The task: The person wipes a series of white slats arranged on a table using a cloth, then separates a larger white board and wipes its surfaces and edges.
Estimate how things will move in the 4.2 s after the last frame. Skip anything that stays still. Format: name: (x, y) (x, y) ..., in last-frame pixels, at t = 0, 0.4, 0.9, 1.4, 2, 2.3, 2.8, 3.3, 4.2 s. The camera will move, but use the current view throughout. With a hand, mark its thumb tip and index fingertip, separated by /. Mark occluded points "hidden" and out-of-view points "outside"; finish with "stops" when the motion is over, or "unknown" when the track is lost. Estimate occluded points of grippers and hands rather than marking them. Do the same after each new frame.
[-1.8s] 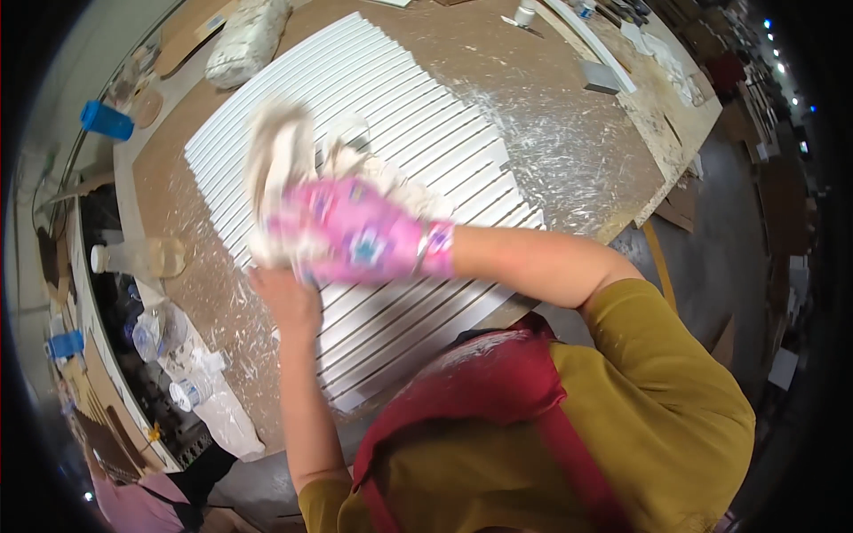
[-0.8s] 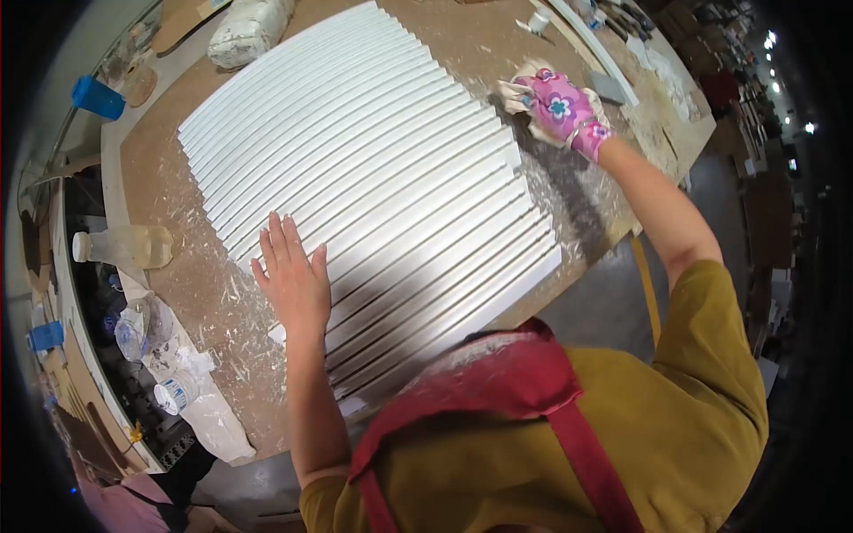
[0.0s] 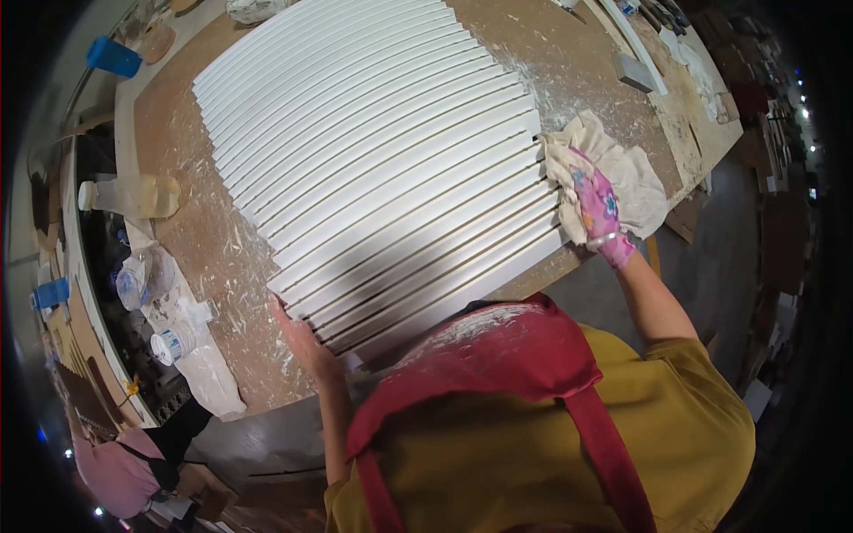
off-white cloth: (606, 171) (601, 140) (480, 60) (449, 47) (472, 23) (397, 45) (422, 21) (553, 17) (237, 165)
row of white slats: (384, 163) (373, 149) stops
left hand: (297, 321)/(275, 297) (303, 281)/(258, 255) (328, 187)/(295, 159) (306, 137)/(284, 112) (309, 135)/(283, 109) (297, 107)/(279, 82) (299, 100)/(278, 81) (309, 97)/(278, 66) (247, 189)/(223, 179)
right hand: (576, 176)/(567, 154) (597, 131)/(584, 106) (486, 102)/(483, 83) (450, 80)/(440, 62) (473, 39)/(476, 30) (334, 99)/(326, 83) (382, 49)/(370, 32) outside (431, 79)/(423, 47)

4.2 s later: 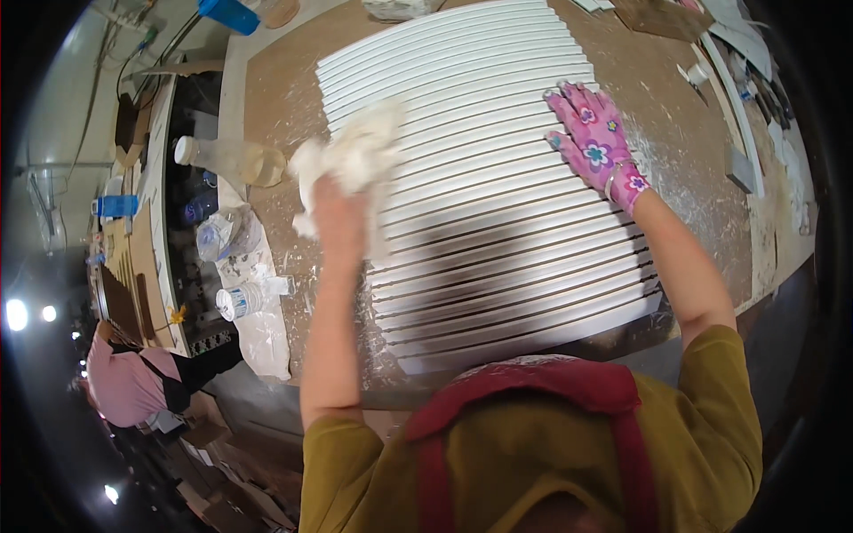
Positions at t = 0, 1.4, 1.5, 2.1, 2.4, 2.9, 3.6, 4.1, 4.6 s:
off-white cloth: (349, 163) (327, 119) (372, 122) (413, 85) (313, 96) (303, 69) (298, 82) (274, 63) outside
left hand: (355, 189)/(331, 171) (339, 106)/(330, 104) (415, 135)/(388, 115) (461, 90)/(441, 65) (305, 88)/(298, 86) (305, 56)/(304, 68) (290, 86)/(270, 84) (277, 70)/(259, 55) (352, 55)/(335, 36)
right hand: (556, 134)/(554, 98) (519, 79)/(521, 47) (523, 78)/(525, 47) (503, 59)/(497, 30) (492, 54)/(493, 25) (496, 56)/(496, 26) (490, 55)/(490, 25) (501, 57)/(501, 25) (418, 20)/(421, 10)

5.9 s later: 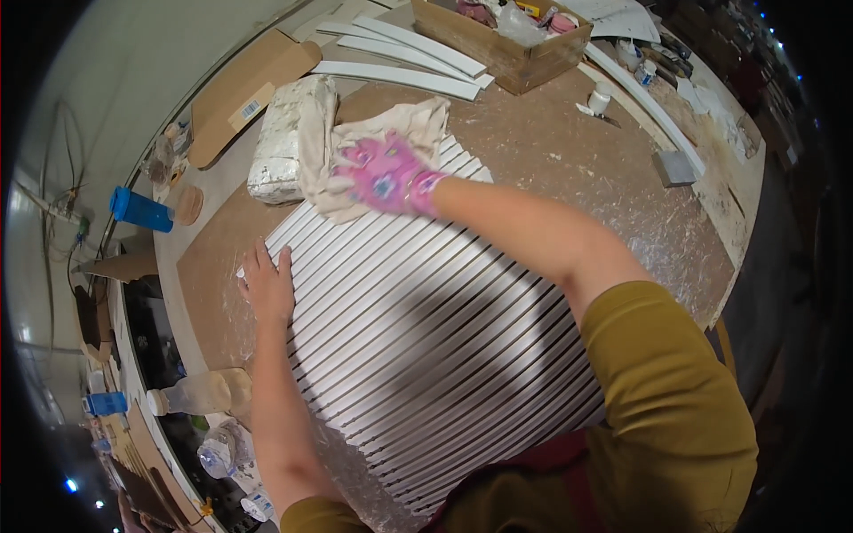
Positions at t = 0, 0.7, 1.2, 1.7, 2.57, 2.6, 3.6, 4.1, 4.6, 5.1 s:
off-white cloth: (367, 144) (464, 97) (455, 124) (436, 124) (335, 171) (316, 188) (312, 206) (349, 206) (347, 255) (596, 117)
right hand: (350, 173)/(344, 156) (487, 93)/(481, 80) (468, 117)/(461, 96) (424, 134)/(426, 124) (420, 175)/(393, 156) (402, 202)/(374, 164) (402, 204)/(395, 167) (382, 210)/(360, 170) (363, 295)/(329, 269) (564, 158)/(551, 123)

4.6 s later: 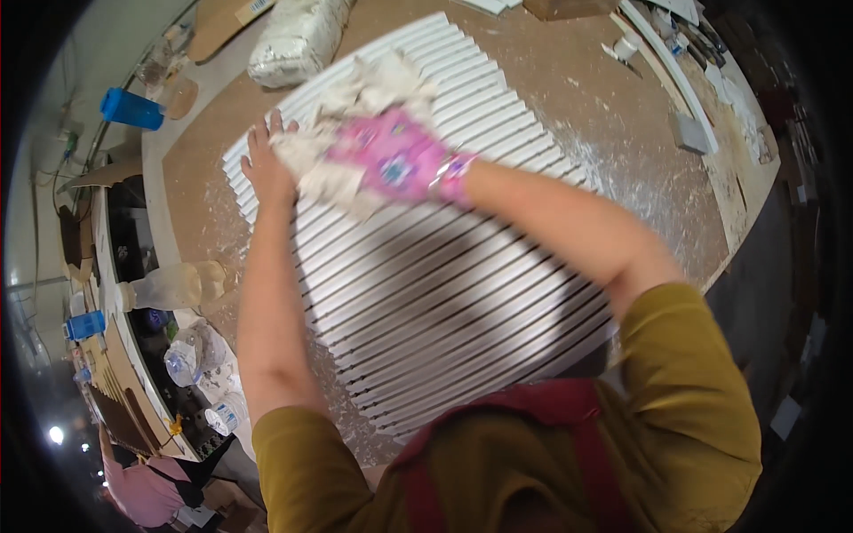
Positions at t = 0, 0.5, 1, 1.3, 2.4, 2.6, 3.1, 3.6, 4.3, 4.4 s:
off-white cloth: (353, 133) (633, 65) (631, 84) (631, 84) (631, 84) (631, 84) (631, 84) (611, 69) (654, 230) (664, 249)
row of white slats: (416, 224) (435, 216) (443, 249) (444, 240) (430, 243) (435, 241) (443, 246) (452, 261) stops
white board slat: (513, 386) (513, 386) (513, 386) (513, 386) (520, 384) (536, 386) (556, 374) stops
left hand: (298, 133)/(278, 114) (289, 105)/(270, 106) (333, 167)/(319, 167) (389, 419)/(398, 402) (456, 430)/(424, 424) (468, 433)/(435, 424) (473, 433)/(457, 416) (483, 424)/(466, 405) (509, 401)/(511, 379) (509, 400)/(514, 378)
right hand: (362, 178)/(331, 146) (595, 90)/(589, 54) (419, 120)/(408, 86) (434, 106)/(430, 70) (421, 103)/(414, 67) (435, 100)/(426, 62) (419, 108)/(411, 66) (613, 97)/(611, 70) (663, 279)/(666, 250) (672, 293)/(677, 262)

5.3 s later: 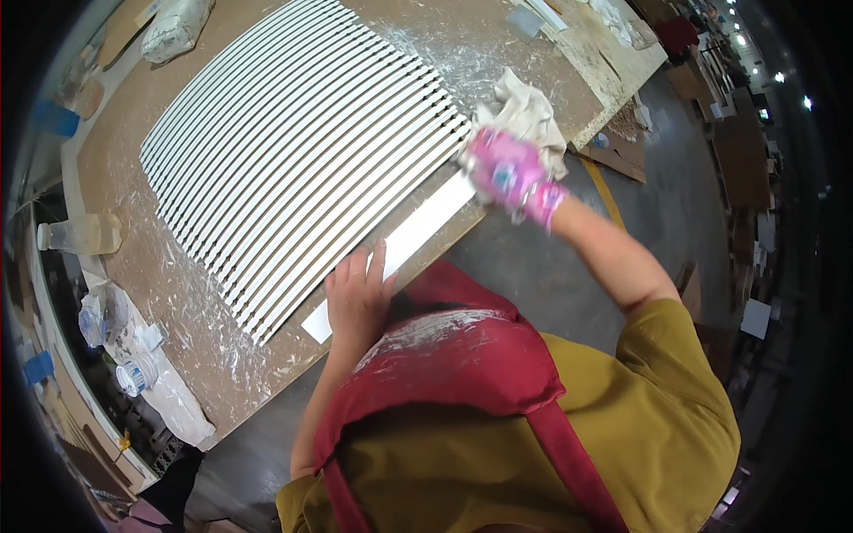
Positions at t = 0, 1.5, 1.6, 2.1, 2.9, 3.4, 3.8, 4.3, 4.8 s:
off-white cloth: (522, 127) (554, 129) (528, 126) (533, 119) (492, 154) (536, 134) (522, 131) (467, 31) (466, 10)
white board slat: (403, 244) (427, 228) (417, 234) (426, 225) (415, 238) (428, 220) (384, 238) (372, 240) (372, 240)
left hand: (389, 278)/(378, 242) (379, 292)/(365, 264) (376, 296)/(362, 267) (370, 303)/(354, 273) (370, 297)/(355, 269) (362, 301)/(342, 275) (324, 297)/(308, 284) (342, 303)/(340, 290) (330, 281)/(350, 275)
right hand: (474, 172)/(473, 153) (539, 123)/(543, 106) (502, 171)/(495, 141) (510, 152)/(502, 136) (436, 203)/(422, 178) (542, 93)/(544, 75) (493, 157)/(482, 132) outside (254, 43)/(268, 27)

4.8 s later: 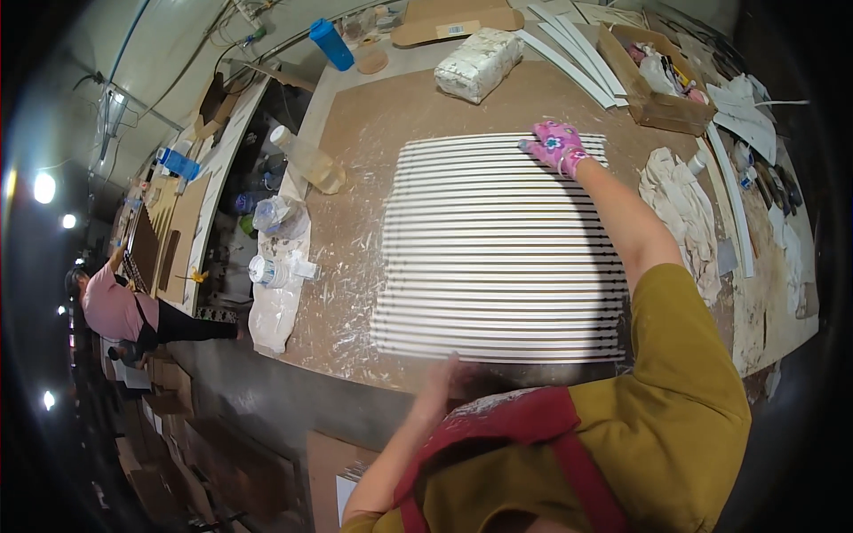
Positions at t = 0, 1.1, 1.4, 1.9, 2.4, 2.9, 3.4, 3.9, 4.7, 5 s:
row of white slats: (500, 243) (494, 222) (493, 208) (491, 212) (493, 200) (494, 203) (488, 207) (489, 205) (493, 217) (495, 223)
white board slat: (496, 358) (507, 328) (490, 303) (490, 303) (490, 303) (490, 303) (490, 303) (480, 309) (488, 332) (491, 343)
left hand: (456, 355)/(471, 361) (524, 133)/(503, 119) (518, 133)/(505, 108) (426, 134)/(411, 122) (398, 137)/(384, 117) (413, 114)/(406, 114) (379, 181)/(371, 170) (392, 190)/(381, 176) (400, 229)/(385, 217) (398, 239)/(383, 232)
right hand: (524, 144)/(539, 135) (472, 359)/(471, 345) (467, 345)/(448, 340) (533, 126)/(548, 103) (588, 146)/(601, 124) (533, 109)/(548, 89) (571, 161)/(581, 146) (576, 161)/(583, 149) (594, 199)/(611, 186) (597, 210)/(614, 194)

